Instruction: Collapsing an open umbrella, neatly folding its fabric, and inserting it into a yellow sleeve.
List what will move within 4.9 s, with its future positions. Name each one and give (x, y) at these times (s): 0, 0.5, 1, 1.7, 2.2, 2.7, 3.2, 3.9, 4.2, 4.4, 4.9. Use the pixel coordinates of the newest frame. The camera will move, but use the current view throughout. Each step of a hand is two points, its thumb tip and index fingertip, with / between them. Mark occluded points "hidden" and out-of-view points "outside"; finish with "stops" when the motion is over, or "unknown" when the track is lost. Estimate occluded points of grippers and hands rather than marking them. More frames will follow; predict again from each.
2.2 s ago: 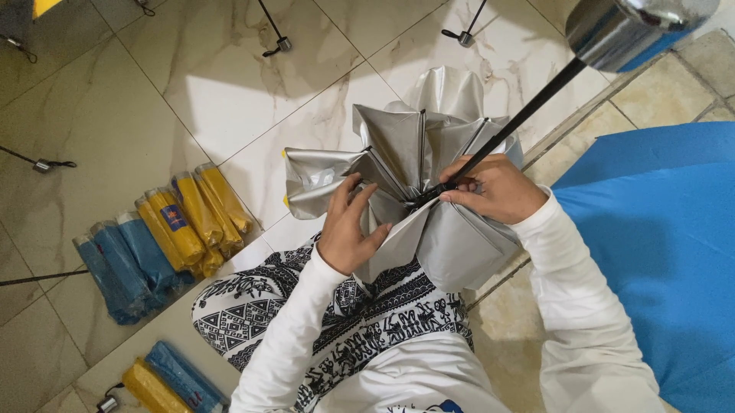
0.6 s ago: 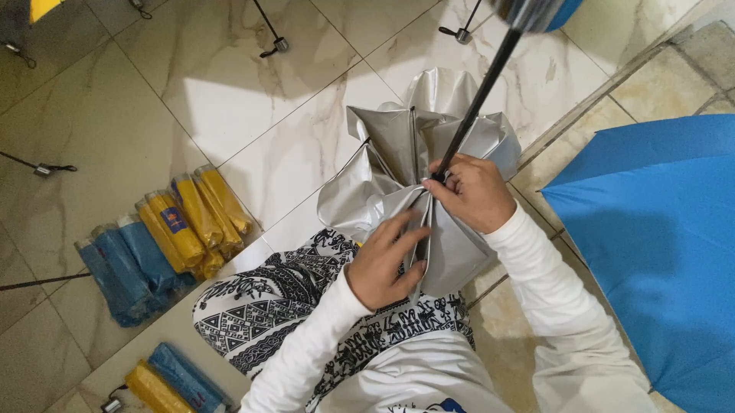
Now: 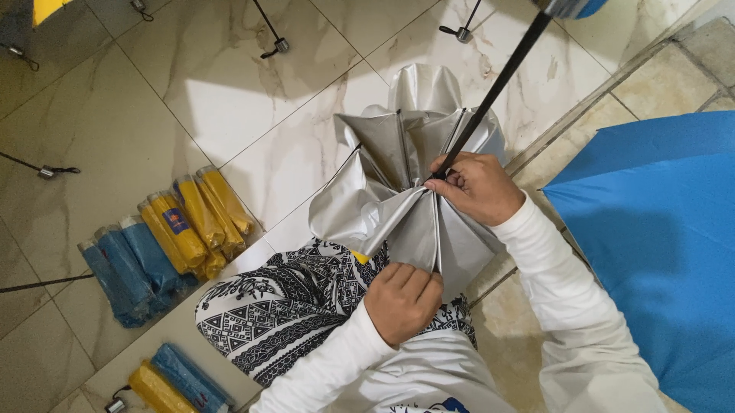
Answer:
left hand: (438, 278)/(434, 283) (410, 268)/(414, 263) (376, 204)/(371, 183) (372, 199)/(370, 178) (386, 205)/(374, 177) (388, 209)/(374, 180) (425, 220)/(418, 185) (439, 222)/(427, 180) (441, 224)/(428, 181) (439, 228)/(427, 182) (443, 241)/(427, 184)
right hand: (429, 184)/(434, 173) (436, 190)/(435, 176) (441, 186)/(435, 171) (443, 182)/(441, 165) (442, 184)/(441, 166) (435, 182)/(437, 169) (431, 186)/(430, 168) (427, 199)/(425, 176) stops

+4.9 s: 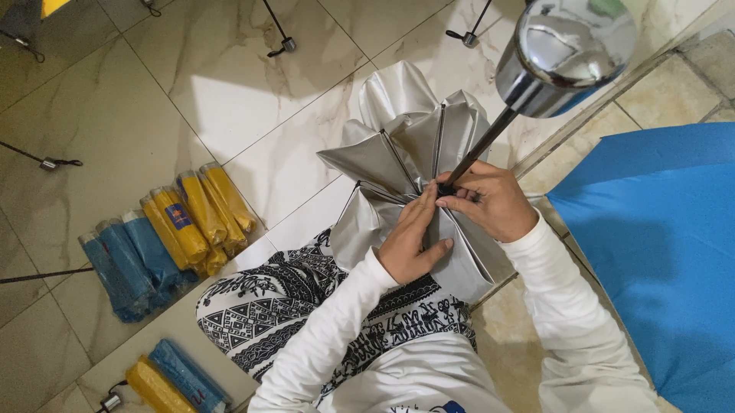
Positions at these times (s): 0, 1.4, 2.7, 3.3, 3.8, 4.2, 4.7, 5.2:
left hand: (448, 243)/(434, 186) (420, 200)/(417, 182) (418, 217)/(438, 187) (411, 232)/(417, 202) (404, 238)/(395, 237) (369, 226)/(352, 247) (236, 208)/(243, 230) (324, 246)/(308, 252)
right hand: (437, 202)/(435, 181) (443, 194)/(445, 177) (440, 182)/(446, 171) (439, 178)/(445, 167) (447, 174)/(453, 163) stops

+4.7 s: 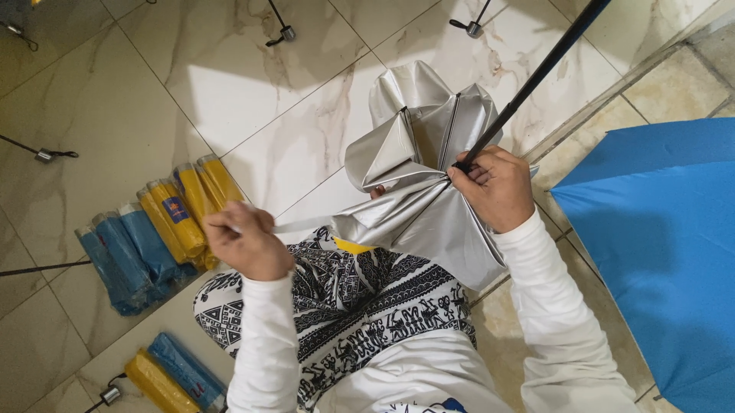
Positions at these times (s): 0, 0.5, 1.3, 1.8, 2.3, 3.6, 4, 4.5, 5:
yellow umbrella with silver lining: (442, 174) (439, 173) (449, 169) (455, 166) (451, 167) (445, 166) (442, 170) stops
left hand: (232, 205)/(240, 227) (324, 242)/(307, 249) (367, 219)/(349, 208) (385, 230)/(371, 210) (333, 206)/(323, 204) (323, 236)/(288, 230) (368, 209)/(373, 201) (366, 235)/(365, 234) (385, 253)/(389, 254)
right hand: (451, 170)/(458, 158) (449, 166)/(456, 155) (463, 161)/(470, 149) (467, 158)/(476, 147) (466, 157)/(473, 146) (457, 159)/(463, 148) (450, 163)/(456, 150) (447, 166)/(454, 154) (449, 172)/(454, 160)

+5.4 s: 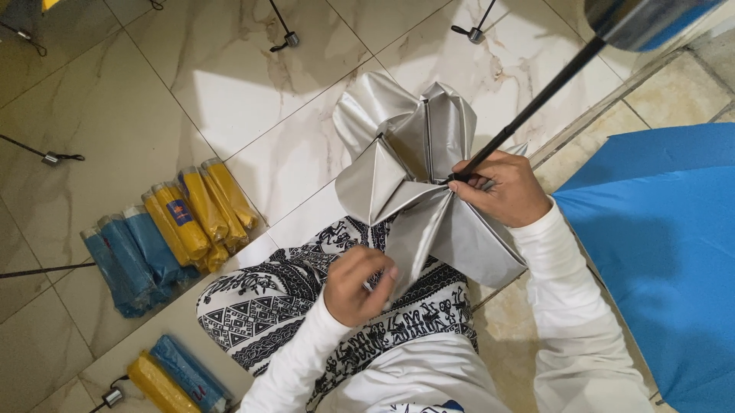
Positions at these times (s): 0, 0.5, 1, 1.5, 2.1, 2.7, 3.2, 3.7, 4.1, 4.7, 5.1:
left hand: (394, 269)/(395, 267) (434, 206)/(437, 181) (445, 203)/(447, 184) (409, 204)/(405, 187) (425, 209)/(415, 187) (441, 225)/(440, 185) (461, 250)/(440, 185) (380, 184)/(381, 161) (393, 170)/(396, 152) (425, 187)/(436, 180) (429, 190)/(442, 187)
right hand: (455, 182)/(453, 169) (451, 194)/(448, 178) (451, 197)/(453, 188) (450, 193)/(452, 178) (451, 198)/(451, 180) (447, 189)/(449, 172) (447, 186)/(452, 171) (460, 189)/(457, 176) (458, 191)/(453, 178) (446, 188)/(443, 171) (445, 184)/(445, 168)

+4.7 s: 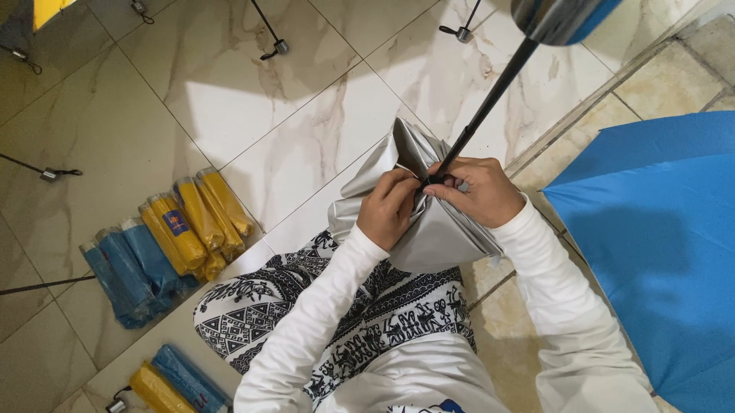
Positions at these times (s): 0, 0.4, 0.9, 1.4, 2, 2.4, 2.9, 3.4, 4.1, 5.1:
left hand: (410, 189)/(420, 182) (414, 193)/(426, 188) (419, 201)/(423, 192) (399, 206)/(394, 206) (378, 235)/(371, 231) (379, 237)/(375, 233) (385, 235)/(379, 230) (364, 227)/(369, 224) (361, 247)/(361, 232) (329, 219)/(335, 215)

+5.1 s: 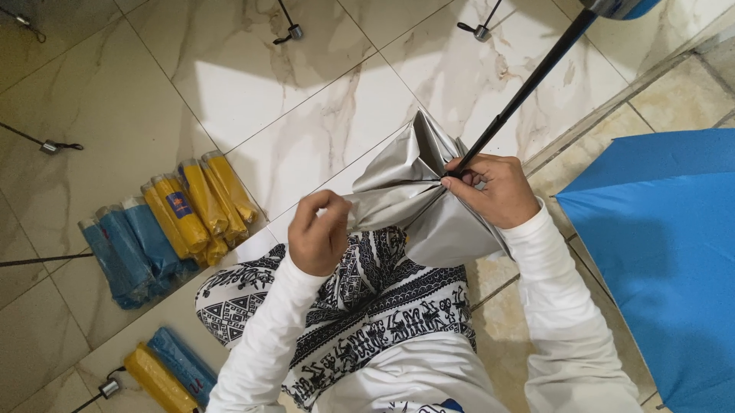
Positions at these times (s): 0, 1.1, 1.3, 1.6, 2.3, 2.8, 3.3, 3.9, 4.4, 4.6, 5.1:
yellow umbrella with silver lining: (441, 182) (440, 180) (438, 182) (440, 182) (447, 190) (446, 187) (447, 186) (442, 188) (424, 189) (407, 186) (375, 170)
left hand: (347, 212)/(354, 208) (348, 243)/(352, 233) (386, 246)/(389, 231) (375, 246)/(373, 245) (424, 190)/(409, 165) (359, 157)/(358, 160) (355, 155)/(358, 153) (361, 151)/(368, 146) (324, 156)/(322, 150) (264, 156)/(270, 149) (261, 260)/(267, 225)
right hand: (447, 180)/(446, 169) (446, 178)/(446, 166) (444, 180)/(443, 168) (448, 181)/(445, 169) (454, 188)/(446, 175) (453, 186)/(444, 172) (453, 188)/(446, 174) (449, 190)/(442, 176) (423, 189)/(426, 184) (395, 194)/(394, 185) (340, 194)/(345, 190)

